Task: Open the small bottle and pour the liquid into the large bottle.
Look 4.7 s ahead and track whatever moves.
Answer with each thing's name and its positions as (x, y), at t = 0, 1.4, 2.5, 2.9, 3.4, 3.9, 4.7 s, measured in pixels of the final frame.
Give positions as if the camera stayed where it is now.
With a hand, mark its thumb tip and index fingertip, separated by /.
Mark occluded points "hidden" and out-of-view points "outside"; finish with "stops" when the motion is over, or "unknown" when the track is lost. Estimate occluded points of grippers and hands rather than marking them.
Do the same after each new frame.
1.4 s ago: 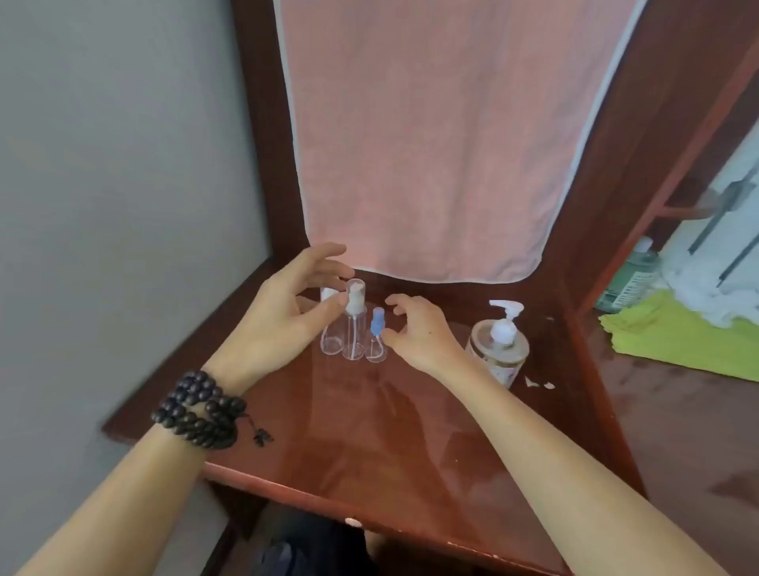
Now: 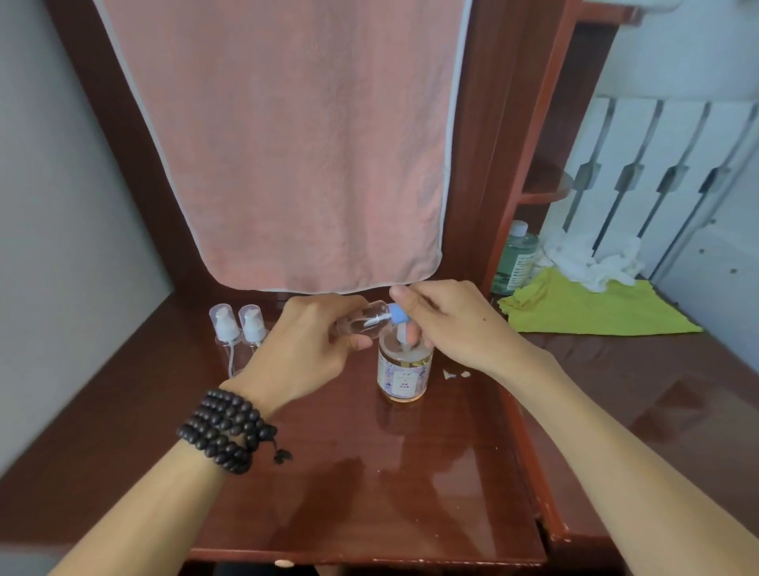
small clear bottle: (359, 322) (334, 306) (357, 325) (373, 318) stops
blue spray top with tube: (398, 312) (396, 419) (411, 414) stops
left hand: (369, 335)/(371, 307) (333, 327)/(327, 312) (361, 339)/(365, 308) (382, 325)/(386, 296) (385, 326)/(386, 306) (384, 322)/(386, 301) (382, 325)/(387, 309)
right hand: (390, 291)/(396, 313) (403, 422)/(401, 409) (423, 284)/(419, 282) (404, 282)/(407, 293) (405, 280)/(405, 272) (409, 274)/(408, 261) (418, 285)/(412, 263)

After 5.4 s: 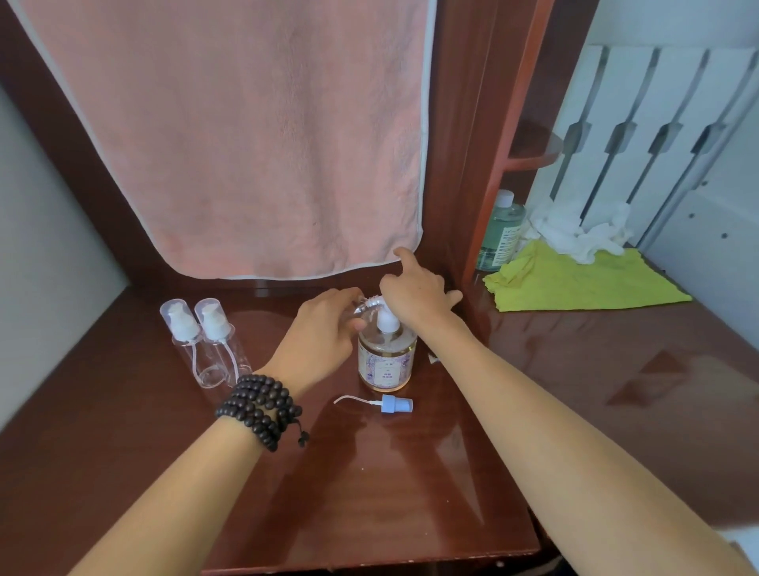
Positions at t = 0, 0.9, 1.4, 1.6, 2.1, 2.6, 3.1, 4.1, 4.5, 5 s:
right hand: (392, 281)/(395, 248) (393, 279)/(400, 251) (374, 267)/(397, 248) (369, 259)/(393, 248) (370, 256)/(395, 247) (378, 253)/(402, 248) (387, 252)/(403, 255) (400, 261)/(396, 249) (393, 249)/(395, 244) (392, 247)/(406, 223)

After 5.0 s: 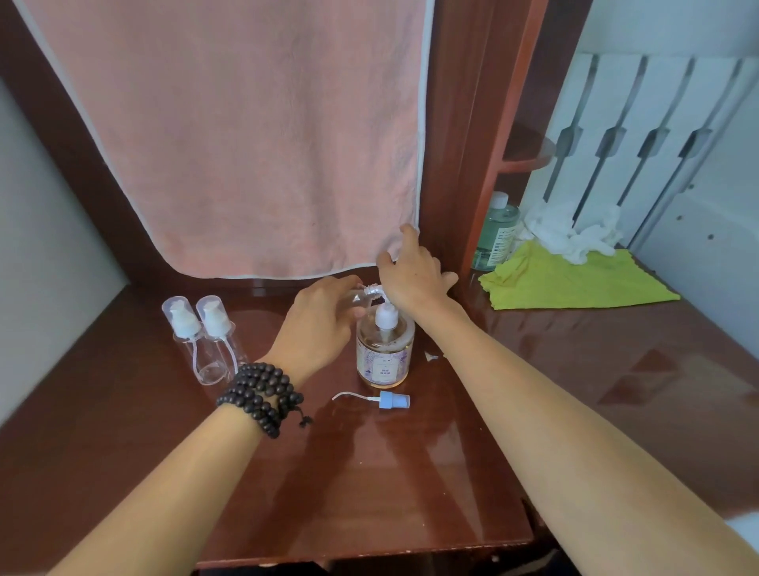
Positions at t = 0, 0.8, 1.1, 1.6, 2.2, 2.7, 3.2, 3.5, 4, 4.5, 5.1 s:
left hand: (357, 307)/(362, 285) (354, 316)/(359, 296) (354, 319)/(359, 298) (355, 317)/(361, 299) (355, 314)/(358, 295) (357, 316)/(362, 298) (357, 315)/(365, 305) (355, 316)/(363, 304) (352, 318)/(359, 310) (355, 318)/(361, 308) (356, 314)/(361, 303)
right hand: (390, 247)/(403, 224) (397, 270)/(398, 246) (389, 282)/(396, 251) (395, 285)/(398, 255) (391, 279)/(395, 254) (392, 278)/(394, 253) (391, 275)/(390, 249) (387, 269)/(389, 254) (388, 266)/(388, 258) stops

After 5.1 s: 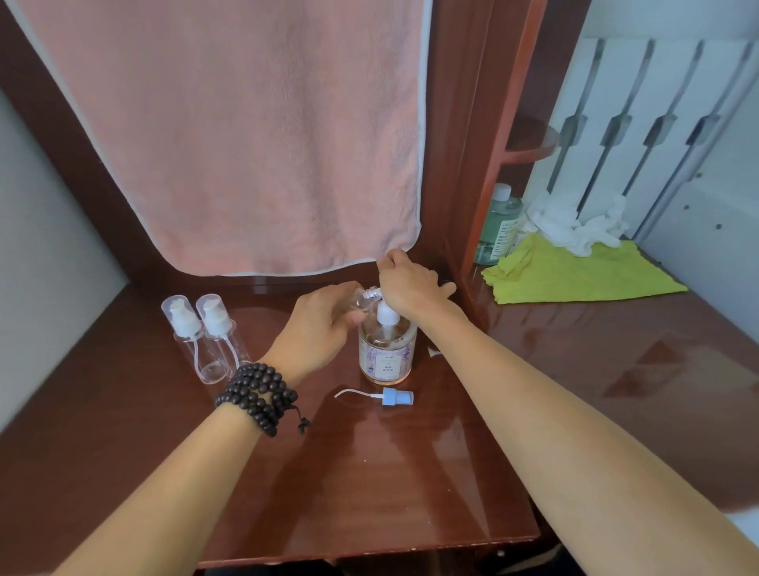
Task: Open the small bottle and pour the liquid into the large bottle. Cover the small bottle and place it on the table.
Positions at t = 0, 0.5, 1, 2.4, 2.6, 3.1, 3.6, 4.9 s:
small clear bottle: (359, 300) (359, 300) (359, 301) (356, 296) (358, 302) (349, 302) (332, 296) (321, 341)
blue spray top with tube: (396, 397) (396, 397) (396, 397) (396, 397) (396, 397) (396, 397) (396, 397) (402, 295)
left hand: (358, 309)/(363, 299) (360, 310)/(366, 295) (358, 311)/(365, 297) (363, 307)/(366, 300) (363, 311)/(367, 306) (362, 309)/(367, 296) (338, 292)/(337, 276) (336, 345)/(326, 322)
right hand: (390, 255)/(390, 254) (390, 251)/(390, 243) (390, 253)/(390, 242) (398, 252)/(393, 250) (400, 263)/(392, 260) (400, 241)/(396, 248) (397, 238)/(394, 229) (398, 301)/(392, 296)

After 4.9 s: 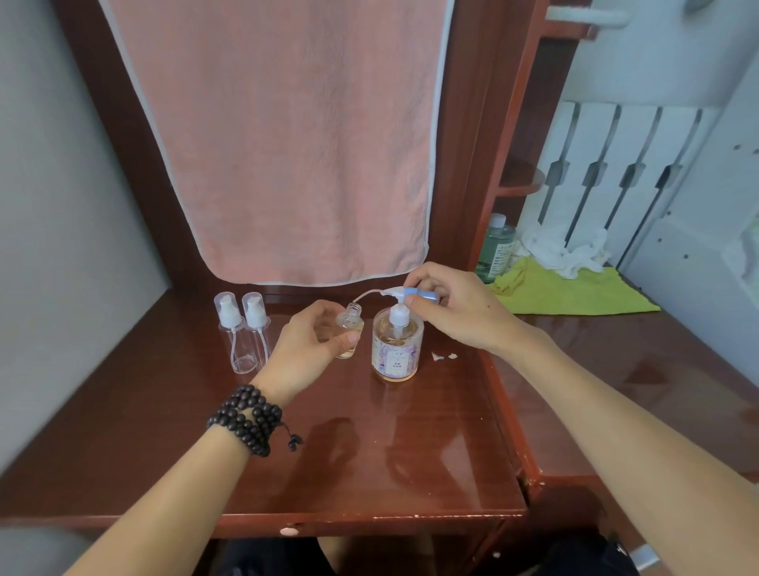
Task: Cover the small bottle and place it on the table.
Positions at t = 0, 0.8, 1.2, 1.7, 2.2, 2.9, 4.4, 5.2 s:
small clear bottle: (345, 331) (362, 325) (366, 336) (363, 339) (364, 338) (364, 337) (346, 338) (309, 352)
blue spray top with tube: (414, 295) (397, 306) (402, 303) (393, 313) (397, 309) (393, 311) (374, 313) (304, 322)
left hand: (358, 335)/(350, 316) (384, 332)/(380, 305) (388, 343)/(384, 316) (384, 345)/(383, 317) (385, 343)/(383, 319) (387, 344)/(387, 322) (358, 343)/(365, 319) (198, 321)/(203, 310)
right hand: (410, 299)/(405, 295) (397, 314)/(386, 301) (376, 310)/(394, 310) (372, 306)/(406, 323) (381, 316)/(404, 321) (395, 316)/(395, 314) (360, 318)/(369, 320) (299, 335)/(306, 332)

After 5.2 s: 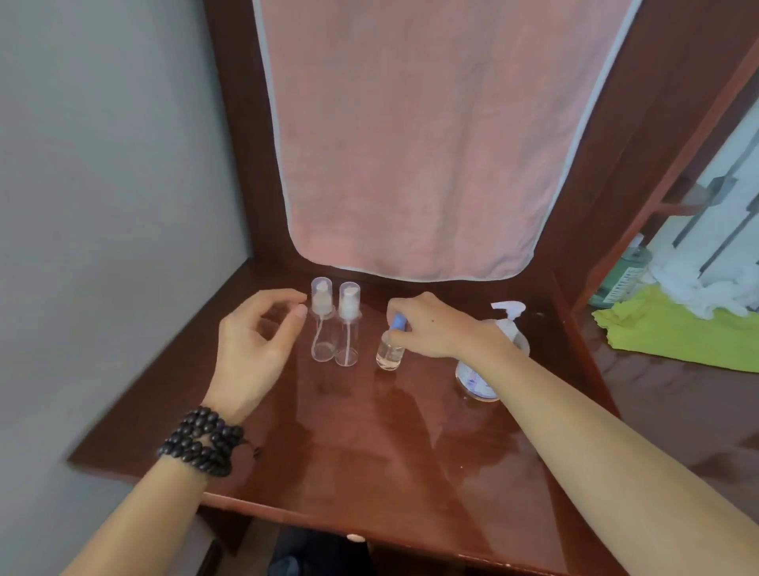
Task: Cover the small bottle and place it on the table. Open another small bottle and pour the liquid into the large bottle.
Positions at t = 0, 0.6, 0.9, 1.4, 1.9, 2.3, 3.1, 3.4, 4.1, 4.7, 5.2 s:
tall clear bottle: (347, 340) (347, 340) (351, 330) (449, 340) (426, 331) (428, 350) (457, 354) (460, 354) (460, 362) (420, 329) (427, 315)
white spray top with tube: (349, 304) (349, 304) (363, 291) (489, 301) (443, 281) (448, 301) (512, 332) (517, 344) (525, 340) (563, 338) (509, 421)
clear plastic cap: (350, 295) (350, 295) (366, 281) (508, 285) (516, 372) (479, 431) (490, 438) stops
left hand: (301, 309)/(308, 298) (289, 311)/(297, 299) (309, 311)/(312, 296) (459, 350)/(462, 323) (445, 337)/(441, 317) (446, 354)/(441, 332) (475, 374)/(481, 354) (479, 378)/(481, 349) (484, 380)/(487, 351) (433, 345)/(429, 326) (440, 321)/(439, 302)
right hand: (389, 335)/(397, 333) (344, 307)/(348, 280) (353, 279)/(365, 278) (476, 292)/(502, 286) (502, 399)/(496, 364) (470, 449)/(481, 427) (513, 348)/(503, 328) (517, 353)/(507, 330) (510, 354)/(505, 317) (559, 349)/(569, 338) (512, 436)/(507, 419)

